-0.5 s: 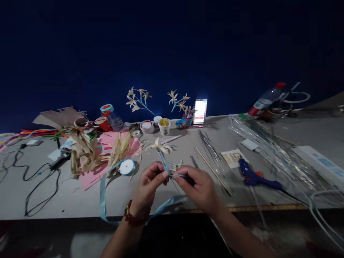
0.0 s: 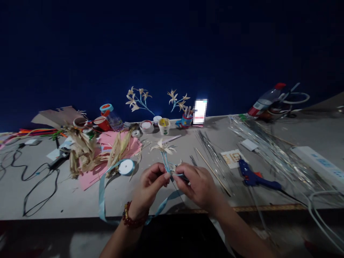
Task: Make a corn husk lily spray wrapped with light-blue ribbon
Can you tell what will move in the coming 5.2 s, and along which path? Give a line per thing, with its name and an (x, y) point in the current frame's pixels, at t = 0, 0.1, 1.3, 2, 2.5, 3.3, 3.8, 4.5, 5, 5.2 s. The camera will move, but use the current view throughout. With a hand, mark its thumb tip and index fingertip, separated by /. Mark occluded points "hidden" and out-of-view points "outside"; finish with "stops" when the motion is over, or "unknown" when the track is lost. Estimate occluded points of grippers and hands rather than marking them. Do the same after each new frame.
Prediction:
light-blue ribbon length: (162, 206) (162, 206) (156, 205) (109, 200) (155, 195) (171, 207) (166, 206) (165, 200) (162, 201) (162, 201)
right hand: (176, 176)/(174, 176) (176, 175)/(175, 175) (181, 178)/(174, 162) (176, 179)/(172, 163) (179, 174)/(174, 166) (180, 181)/(177, 183) (176, 181)/(176, 181) (178, 176)/(176, 178) stops

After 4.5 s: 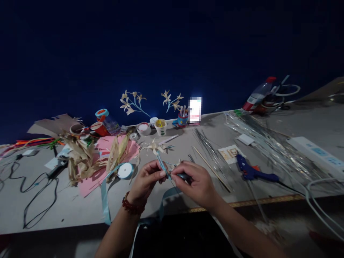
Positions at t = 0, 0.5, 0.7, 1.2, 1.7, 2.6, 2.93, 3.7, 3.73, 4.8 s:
corn husk lily spray with blue-wrapped stem: (161, 161) (161, 159) (161, 159) (160, 158) (162, 160) (159, 165) (159, 163) (161, 157) (161, 157) (164, 154)
left hand: (166, 172)/(165, 172) (166, 172)/(164, 171) (166, 171)/(164, 170) (165, 168)/(164, 168) (168, 171)/(165, 174) (165, 176)/(166, 177) (166, 174)/(167, 173) (167, 164)/(167, 164) (167, 164)/(167, 164) (171, 163)/(168, 161)
right hand: (174, 176)/(173, 179) (170, 175)/(170, 177) (171, 174)/(172, 178) (173, 175)/(171, 177) (175, 175)/(173, 176) (168, 177)/(169, 181) (169, 173)/(172, 177) (173, 165)/(173, 171) stops

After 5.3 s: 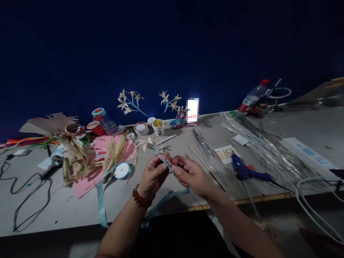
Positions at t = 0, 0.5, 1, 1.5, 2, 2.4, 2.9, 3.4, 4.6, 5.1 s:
corn husk lily spray with blue-wrapped stem: (159, 155) (158, 154) (160, 153) (162, 154) (165, 149) (165, 149) (163, 151) (164, 153) (168, 154) (173, 145)
light-blue ribbon length: (164, 199) (163, 200) (169, 203) (173, 205) (171, 200) (168, 199) (169, 201) (171, 201) (175, 197) (177, 199)
left hand: (168, 165)/(168, 164) (165, 163)/(165, 162) (166, 165)/(168, 167) (168, 163)/(170, 165) (170, 161)/(172, 159) (171, 161)/(170, 159) (170, 164)/(171, 166) (171, 165)/(172, 166) (174, 167)/(174, 168) (176, 159)/(174, 153)
right hand: (171, 166)/(174, 171) (172, 167)/(168, 171) (171, 168)/(173, 173) (172, 167)/(174, 169) (174, 164)/(174, 167) (175, 164)/(174, 168) (175, 168)/(176, 171) (176, 167)/(177, 170) (177, 172)/(176, 173) (177, 160)/(180, 163)

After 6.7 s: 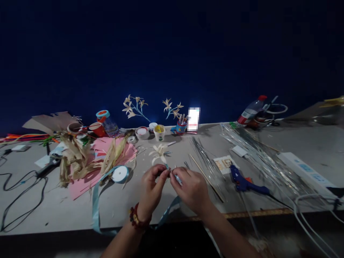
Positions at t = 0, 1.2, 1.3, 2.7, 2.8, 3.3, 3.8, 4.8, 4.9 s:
corn husk lily spray with blue-wrapped stem: (163, 160) (150, 164) (150, 164) (132, 170) (136, 170) (142, 170) (151, 166) (158, 160) (158, 160)
light-blue ribbon length: (168, 211) (162, 211) (161, 210) (132, 204) (136, 202) (98, 201) (97, 205) (144, 201) (145, 202)
single corn husk lily with short stem: (172, 174) (172, 174) (172, 174) (172, 174) (172, 174) (166, 174) (173, 177) (182, 170) (182, 161)
small corn husk lily blossom: hidden (175, 173) (175, 173) (175, 173) (175, 173) (175, 177) (175, 183) (183, 192) (183, 192)
left hand: (168, 172)/(169, 172) (161, 172)/(161, 173) (161, 172)/(161, 173) (141, 179)/(141, 178) (146, 180)/(147, 180) (150, 180)/(149, 180) (159, 177)/(160, 178) (165, 170)/(165, 171) (166, 170)/(166, 171)
right hand: (173, 173)/(173, 177) (166, 189)/(165, 192) (165, 196)/(165, 199) (185, 193)/(185, 197) (186, 187)/(186, 190) (166, 175)/(162, 176) (176, 174)/(175, 174) (181, 170)/(177, 165) (180, 166)/(178, 164)

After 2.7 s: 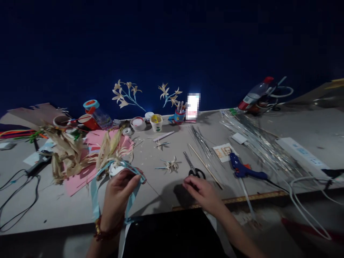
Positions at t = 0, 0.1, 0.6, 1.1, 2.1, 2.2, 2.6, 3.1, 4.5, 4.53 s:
corn husk lily spray with blue-wrapped stem: (128, 166) (132, 166) (139, 165) (148, 161) (155, 154) (156, 154) (158, 154) (159, 155) (159, 158) (159, 158)
light-blue ribbon length: (130, 203) (134, 200) (92, 203) (91, 207) (143, 199) (143, 199) (147, 193) (148, 193) (146, 196) (146, 196)
single corn husk lily with short stem: (170, 166) (170, 166) (166, 167) (174, 173) (183, 165) (182, 155) (173, 154) (172, 153) (165, 154) (165, 154)
small corn husk lily blossom: (174, 165) (174, 165) (174, 170) (175, 178) (185, 193) stops
left hand: (138, 175)/(139, 174) (144, 176)/(145, 175) (148, 175)/(147, 175) (158, 172)/(159, 172) (164, 164)/(164, 166) (165, 164)/(165, 166) (167, 164)/(166, 166) (168, 166)/(166, 167) stops
right hand: (185, 185)/(185, 189) (186, 179)/(186, 182) (165, 167)/(161, 168) (176, 168)/(174, 168) (182, 164)/(177, 158) (180, 159)/(178, 157) (172, 157)/(171, 155) (170, 165)/(170, 154) (168, 166)/(167, 159) (169, 166)/(167, 159)

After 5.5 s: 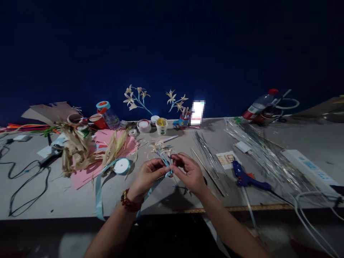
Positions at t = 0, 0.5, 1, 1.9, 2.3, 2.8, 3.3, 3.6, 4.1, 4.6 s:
light-blue ribbon length: (149, 193) (149, 193) (150, 193) (151, 192) (151, 189) (148, 192) (143, 206) (142, 209) (104, 198) (105, 197)
left hand: (170, 168)/(169, 168) (171, 170)/(169, 169) (172, 169)/(170, 168) (172, 165)/(170, 164) (171, 165)/(169, 163) (172, 166)/(172, 165) (174, 167)/(174, 166) (175, 167)/(175, 166) (175, 166)/(174, 168) (179, 168)/(177, 170)
right hand: (172, 166)/(170, 158) (172, 167)/(170, 159) (174, 168)/(175, 164) (174, 168)/(174, 170) (172, 168)/(174, 171) (173, 169)/(175, 171) (174, 170)/(176, 172) (175, 171)/(177, 172) (175, 170)/(177, 172) (178, 172)/(180, 173)

